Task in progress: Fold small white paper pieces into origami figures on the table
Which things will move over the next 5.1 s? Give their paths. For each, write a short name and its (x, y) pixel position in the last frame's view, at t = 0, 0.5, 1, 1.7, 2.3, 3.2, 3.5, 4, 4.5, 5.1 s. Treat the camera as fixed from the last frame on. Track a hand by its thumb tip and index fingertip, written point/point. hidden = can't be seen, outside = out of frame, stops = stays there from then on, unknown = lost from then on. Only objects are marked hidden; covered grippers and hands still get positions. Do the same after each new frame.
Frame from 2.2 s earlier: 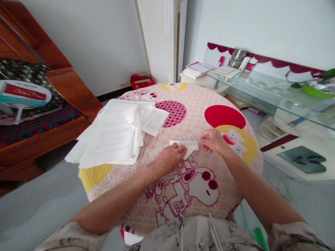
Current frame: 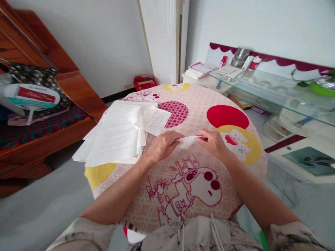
left hand: (178, 141)/(183, 139) (182, 156)/(183, 158) (178, 150)/(179, 153) (178, 148)/(176, 150) (177, 149)/(176, 150) (177, 148)/(176, 150) (179, 149)/(185, 149) (184, 154)/(191, 154) (184, 154)/(189, 157) (184, 154)/(189, 157)
right hand: (197, 138)/(198, 142) (198, 151)/(197, 155) (196, 148)/(199, 154) (195, 146)/(197, 149) (194, 145)/(196, 148) (195, 145)/(197, 148) (194, 145)/(196, 148) (197, 143)/(193, 145) (193, 149)/(190, 151) (198, 145)/(193, 147)

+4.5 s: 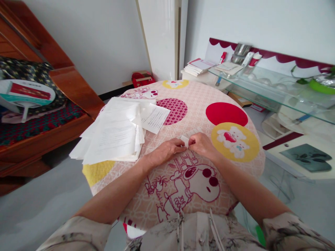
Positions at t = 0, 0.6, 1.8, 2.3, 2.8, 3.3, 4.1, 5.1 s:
small folded white origami paper: (185, 142) (186, 142) (184, 143) (183, 142) (181, 135) (181, 129) (180, 131) (182, 134)
left hand: (183, 151)/(188, 154) (183, 151)/(187, 155) (167, 149)/(169, 157) (174, 145)/(177, 140) (178, 130)/(172, 138) (175, 129)/(177, 123) (176, 129)/(178, 127) (177, 131)/(181, 128)
right hand: (192, 146)/(189, 148) (197, 142)/(192, 144) (199, 141)/(197, 143) (187, 145)/(188, 142) (184, 138)/(186, 139) (185, 132)/(186, 135) (184, 132)/(184, 139) (183, 130)/(183, 134)

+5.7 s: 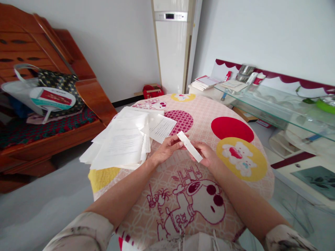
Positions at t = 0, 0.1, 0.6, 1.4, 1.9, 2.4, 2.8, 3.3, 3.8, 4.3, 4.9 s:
small folded white origami paper: (189, 146) (189, 146) (189, 146) (189, 147) (188, 147) (186, 146) (185, 145) (184, 141) (179, 143) (184, 150) (184, 153)
left hand: (185, 144)/(189, 140) (185, 144)/(189, 140) (185, 144)/(190, 138) (186, 145)/(189, 140) (185, 145)/(188, 140) (183, 141)/(186, 139) (182, 140)/(174, 137) (180, 137)/(178, 140) (179, 138)/(179, 142) (184, 144)/(184, 148) (184, 146)/(183, 150)
right hand: (188, 143)/(190, 147) (188, 143)/(189, 146) (188, 143)/(189, 146) (187, 143)/(189, 147) (188, 143)/(189, 146) (190, 143)/(191, 147) (191, 141)/(193, 151) (189, 146)/(194, 156) (186, 150)/(185, 148) (188, 149)/(186, 145) (187, 152)/(188, 153)

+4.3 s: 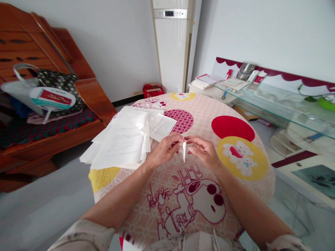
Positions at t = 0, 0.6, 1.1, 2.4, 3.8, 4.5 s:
small folded white origami paper: (184, 150) (184, 152) (187, 151) (189, 154) (192, 148) (182, 149)
left hand: (184, 143)/(184, 148) (184, 146)/(183, 149) (190, 152)/(185, 145) (188, 147)/(188, 147) (187, 151)/(184, 153) (186, 145)/(181, 146)
right hand: (188, 148)/(186, 145) (187, 151)/(188, 152) (190, 146)/(189, 149) (189, 148)/(193, 153) (201, 137)/(200, 144) (190, 148)/(185, 142)

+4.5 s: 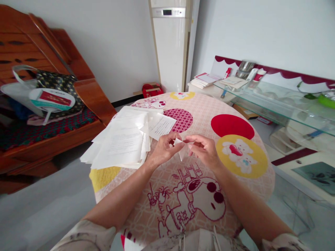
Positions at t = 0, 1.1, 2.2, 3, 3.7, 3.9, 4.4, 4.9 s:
small folded white origami paper: (181, 148) (186, 154) (188, 153) (189, 154) (188, 154) (188, 154) (187, 156) (184, 148)
left hand: (185, 143)/(181, 145) (189, 148)/(185, 148) (191, 151)/(186, 149) (189, 147)/(184, 146) (190, 145)/(186, 148) (190, 145)/(185, 149) (189, 143)/(184, 150) (182, 136)/(183, 139)
right hand: (190, 147)/(185, 141) (189, 147)/(188, 151) (187, 146)/(190, 152) (191, 149)/(195, 154) (191, 144)/(194, 154) (190, 145)/(193, 153) (188, 146)/(191, 153) (187, 149)/(189, 155)

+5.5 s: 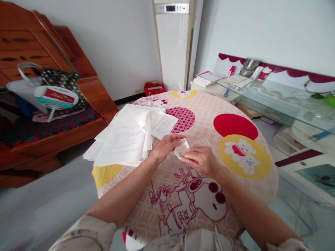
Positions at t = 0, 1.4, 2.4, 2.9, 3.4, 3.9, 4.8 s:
small folded white origami paper: (182, 149) (186, 153) (184, 145) (184, 146) (191, 148) stops
left hand: (185, 143)/(186, 138) (190, 146)/(191, 144) (184, 137)/(183, 139) (185, 137)/(184, 140) (184, 135)/(188, 136) (193, 144)/(186, 148) (195, 149)/(190, 156)
right hand: (182, 158)/(185, 165) (191, 148)/(192, 154) (192, 143)/(192, 146) (191, 145)/(192, 152) (193, 144)/(195, 149) (195, 142)/(196, 147) (194, 142)/(196, 147)

